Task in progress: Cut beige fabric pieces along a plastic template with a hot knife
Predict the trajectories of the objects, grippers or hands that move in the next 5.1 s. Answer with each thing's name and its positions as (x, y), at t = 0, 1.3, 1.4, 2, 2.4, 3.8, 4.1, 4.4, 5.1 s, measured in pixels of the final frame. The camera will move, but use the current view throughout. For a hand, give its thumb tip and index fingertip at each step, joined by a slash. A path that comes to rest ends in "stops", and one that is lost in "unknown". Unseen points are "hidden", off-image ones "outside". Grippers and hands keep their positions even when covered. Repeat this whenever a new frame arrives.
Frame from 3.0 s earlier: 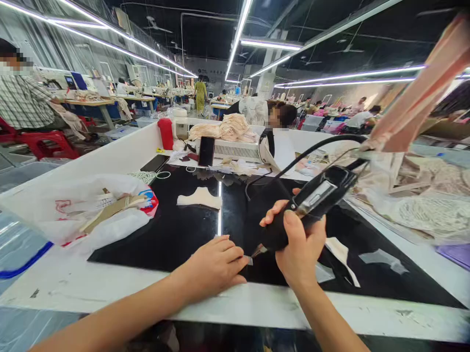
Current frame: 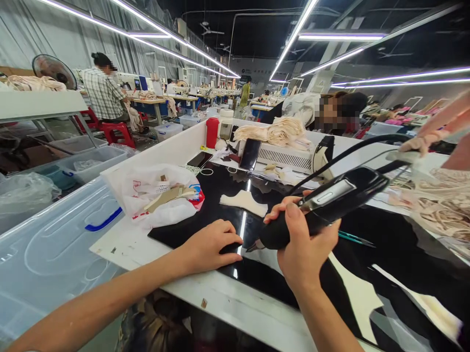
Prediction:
black hot knife: (323, 205) (320, 200) (325, 201) (344, 213) (335, 206) (309, 199) (310, 197) (307, 198) (308, 204)
translucent shaped piece: (264, 257) (262, 254) (264, 254) (271, 259) (269, 258) (257, 252) (257, 252) stops
left hand: (240, 258)/(244, 245) (242, 253)/(240, 247) (242, 253)/(242, 246) (240, 248)/(241, 247) (239, 247)/(240, 245) (237, 260)/(240, 254) (237, 258)/(240, 253) (235, 258)/(240, 254) (230, 246)/(236, 249)
right hand: (286, 203)/(306, 198) (285, 199)/(304, 195) (287, 200)/(308, 195) (302, 208)/(323, 205) (294, 203)/(315, 199) (274, 198)/(291, 194) (275, 196)/(294, 193) (273, 198)/(291, 194) (272, 201)/(290, 197)

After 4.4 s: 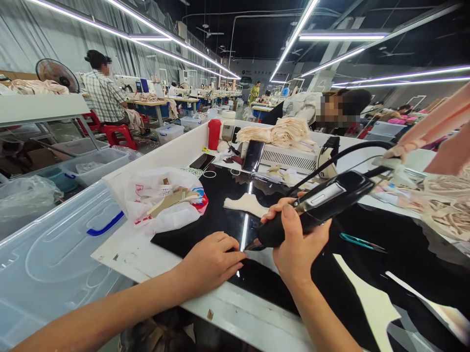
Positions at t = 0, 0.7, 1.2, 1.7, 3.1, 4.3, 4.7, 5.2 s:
black hot knife: (319, 203) (320, 210) (338, 217) (367, 232) (343, 206) (353, 223) (350, 226) (341, 229)
left hand: (241, 264)/(246, 260) (236, 252)/(241, 255) (239, 262)/(247, 257) (242, 270)/(244, 269) (254, 289)/(266, 251) (253, 291)/(268, 253) (254, 293)/(268, 251) (254, 295)/(268, 254)
right hand: (282, 203)/(301, 199) (281, 206)/(300, 202) (297, 211)/(316, 206) (324, 223)/(344, 217) (301, 206)/(319, 200) (307, 221)/(323, 213) (302, 225)/(319, 215) (297, 227)/(313, 217)

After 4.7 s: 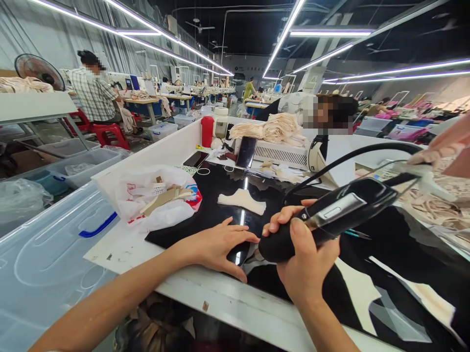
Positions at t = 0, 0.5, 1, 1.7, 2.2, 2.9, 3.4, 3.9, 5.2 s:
black hot knife: (332, 215) (324, 218) (349, 219) (347, 208) (339, 215) (341, 208) (343, 205) (340, 207) (344, 221)
translucent shaped piece: (253, 259) (252, 255) (246, 258) (240, 254) (240, 256) (243, 259) (247, 258) stops
left hand: (248, 284)/(261, 244) (248, 286)/(261, 247) (234, 237)/(239, 239) (243, 239)/(249, 236) (241, 257)/(255, 259) (247, 282)/(263, 258) (250, 282)/(264, 253) (247, 287)/(265, 253) (249, 289)/(266, 257)
right hand: (289, 216)/(305, 206) (285, 219)/(300, 208) (306, 214)/(323, 206) (303, 205)/(322, 201) (296, 215)/(313, 206) (301, 207)/(319, 205) (304, 202)/(321, 203) (298, 206)/(315, 205) (298, 221)/(315, 212)

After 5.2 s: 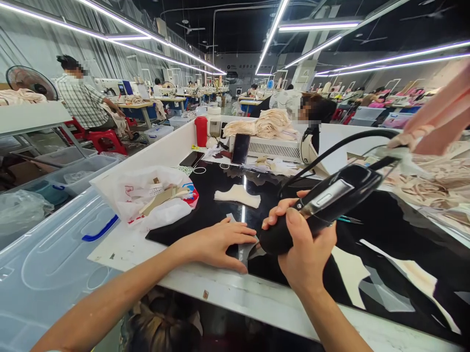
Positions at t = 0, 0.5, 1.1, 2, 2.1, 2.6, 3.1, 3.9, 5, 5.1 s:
black hot knife: (323, 203) (323, 209) (363, 189) (337, 191) (341, 192) (331, 197) (324, 198) (359, 198) (353, 200) (363, 200)
translucent shaped piece: (243, 249) (243, 250) (257, 241) (253, 240) (253, 240) (251, 240) (250, 241) (257, 246) (262, 245) (263, 245)
left hand: (246, 277)/(262, 246) (246, 274)/(261, 243) (250, 255)/(256, 255) (245, 254)/(258, 248) (245, 258)/(257, 250) (243, 260)/(257, 250) (243, 261)/(257, 252) (254, 265)/(266, 251) stops
right hand: (283, 207)/(299, 199) (285, 215)/(301, 203) (320, 190)/(345, 191) (292, 193)/(314, 189) (296, 193)/(316, 188) (284, 199)/(304, 192) (277, 201)/(295, 195) (317, 197)/(339, 193) (319, 196)/(342, 192) (327, 196)/(351, 193)

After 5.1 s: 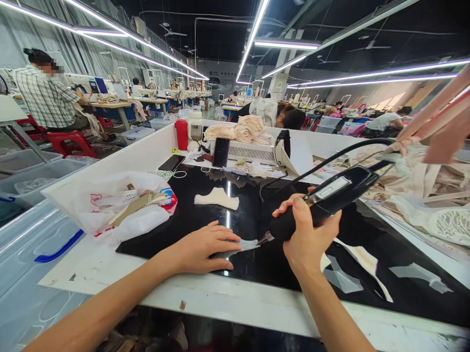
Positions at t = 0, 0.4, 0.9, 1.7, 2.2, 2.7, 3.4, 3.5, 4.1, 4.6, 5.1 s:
black hot knife: (323, 198) (321, 200) (324, 187) (369, 195) stops
translucent shaped piece: (241, 246) (241, 247) (230, 247) (222, 199) (220, 199) hidden hidden hidden hidden hidden hidden
left hand: (233, 270)/(246, 254) (233, 270)/(245, 254) (224, 241)/(225, 237) (217, 197)/(216, 189) (214, 196)/(218, 187) (218, 206)/(221, 200) (308, 291)/(311, 279) (308, 287)/(310, 276) (303, 275)/(305, 274) (311, 287)/(308, 281) (310, 287)/(307, 282)
right hand: (291, 197)/(310, 193) (292, 198)/(310, 193) (310, 200)/(334, 184) (233, 198)/(232, 203) (228, 200)/(226, 203) (283, 263)/(280, 268) (345, 263)/(330, 260) (346, 257)/(332, 243) (314, 265)/(306, 273) (317, 258)/(316, 270) (316, 262)/(316, 269)

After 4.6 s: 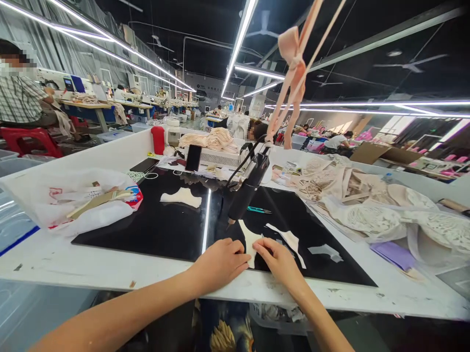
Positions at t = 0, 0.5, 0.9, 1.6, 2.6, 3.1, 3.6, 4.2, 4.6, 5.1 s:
translucent shaped piece: hidden (251, 245) (260, 226) (265, 239) (201, 252) (194, 249) (187, 248) (183, 246) (181, 244) (192, 238)
left hand: (248, 266)/(248, 262) (247, 265)/(248, 263) (246, 265)/(247, 264) (237, 240)/(246, 242) (190, 242)/(189, 244) (191, 238)/(188, 240) (184, 237)/(183, 237) (180, 232)/(180, 234) (184, 229)/(185, 232) (187, 229)/(191, 232)
right hand: (255, 243)/(256, 254) (254, 246)/(256, 253) (263, 208)/(265, 216) (290, 215)/(275, 223) (212, 249)/(214, 242) (207, 240)/(206, 238) (198, 250)/(201, 243) (199, 252)/(200, 240) (205, 250)/(203, 238) (251, 248)/(247, 245)

